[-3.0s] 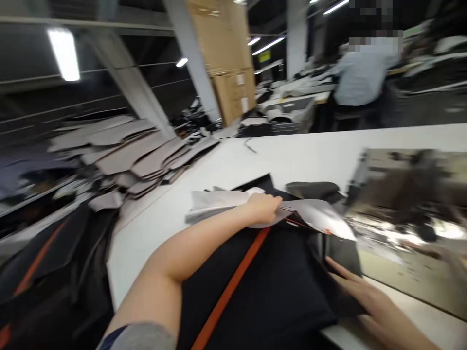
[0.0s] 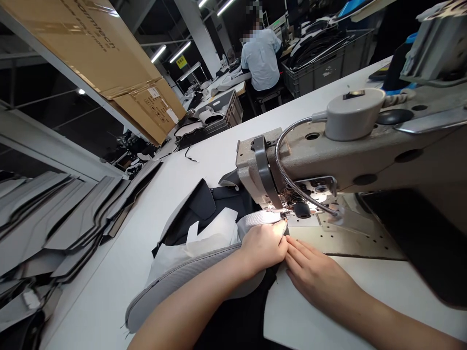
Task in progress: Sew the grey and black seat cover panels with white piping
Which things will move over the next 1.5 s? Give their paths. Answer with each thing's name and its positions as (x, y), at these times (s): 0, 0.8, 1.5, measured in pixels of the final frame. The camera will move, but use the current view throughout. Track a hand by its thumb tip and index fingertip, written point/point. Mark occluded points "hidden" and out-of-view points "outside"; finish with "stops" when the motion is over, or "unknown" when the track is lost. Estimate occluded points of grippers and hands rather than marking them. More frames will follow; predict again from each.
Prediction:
left hand: (283, 238)/(286, 227) (282, 236)/(285, 224) (278, 230)/(284, 225)

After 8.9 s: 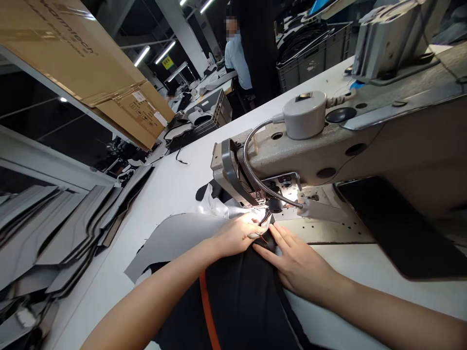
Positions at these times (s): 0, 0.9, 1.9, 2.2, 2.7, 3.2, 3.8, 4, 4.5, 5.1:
grey and black seat cover with orange stripe and white fabric: (223, 261) (222, 267) (226, 262) (223, 270) (225, 264) (226, 266) (221, 266) (222, 269) (227, 263) (228, 264)
left hand: (256, 234)/(265, 237) (262, 239)/(265, 241) (254, 227)/(260, 216) (235, 235)/(245, 235) (248, 230)/(256, 233) unknown
right hand: (278, 262)/(258, 243) (276, 266)/(262, 253) (279, 249)/(264, 248) (247, 252)/(242, 253) (284, 229)/(268, 220) (275, 251)/(269, 253) (274, 312)/(240, 286) (270, 300)/(252, 301) (293, 301)/(262, 283) (290, 276)/(266, 273)

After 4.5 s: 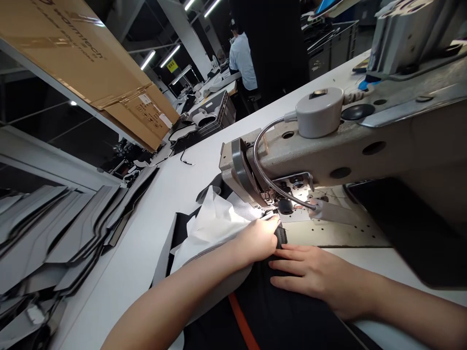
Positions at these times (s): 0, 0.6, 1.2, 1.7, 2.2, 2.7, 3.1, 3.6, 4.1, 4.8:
left hand: (268, 235)/(279, 221) (265, 232)/(277, 221) (265, 256)/(271, 230) (272, 253)/(272, 226) (258, 242)/(264, 222) (274, 244)/(272, 214) (264, 252)/(273, 222) (271, 233)/(279, 215) (254, 248)/(273, 224) (258, 249)/(272, 223)
right hand: (304, 307)/(270, 286) (300, 279)/(275, 276) (308, 281)/(276, 268) (294, 262)/(278, 259) (303, 252)/(279, 248) unknown

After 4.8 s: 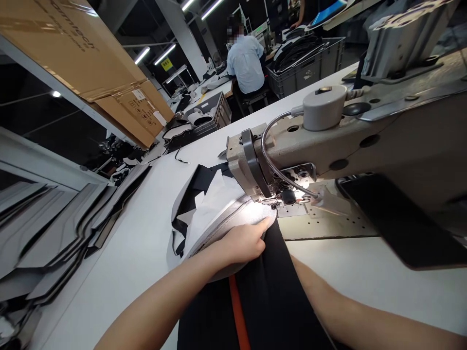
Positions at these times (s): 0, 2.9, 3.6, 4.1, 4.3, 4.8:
grey and black seat cover with orange stripe and white fabric: (233, 251) (215, 248) (223, 270) (223, 263) (224, 260) (224, 252)
left hand: (258, 243)/(271, 218) (193, 279)/(189, 292) (223, 232)/(225, 229) unknown

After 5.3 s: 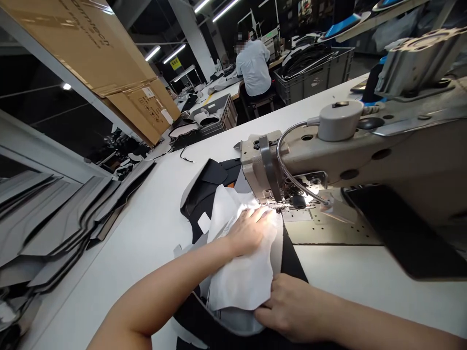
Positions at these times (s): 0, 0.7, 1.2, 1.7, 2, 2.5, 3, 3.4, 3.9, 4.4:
left hand: (264, 227)/(273, 213) (266, 226)/(275, 215) (254, 221)/(258, 222) (262, 240)/(265, 239) (272, 235)/(274, 217) (272, 235)/(277, 218) (278, 228)/(277, 212) (281, 240)/(279, 217) (283, 243)/(276, 214) (282, 237)/(275, 212)
right hand: (270, 317)/(268, 320) (262, 312)/(261, 315) (263, 313)/(265, 318) (263, 216)/(268, 226) (281, 226)/(280, 231) (281, 266)/(279, 276) (276, 271)/(271, 279) (290, 253)/(278, 254) (294, 226)/(281, 216) (295, 226)/(282, 216)

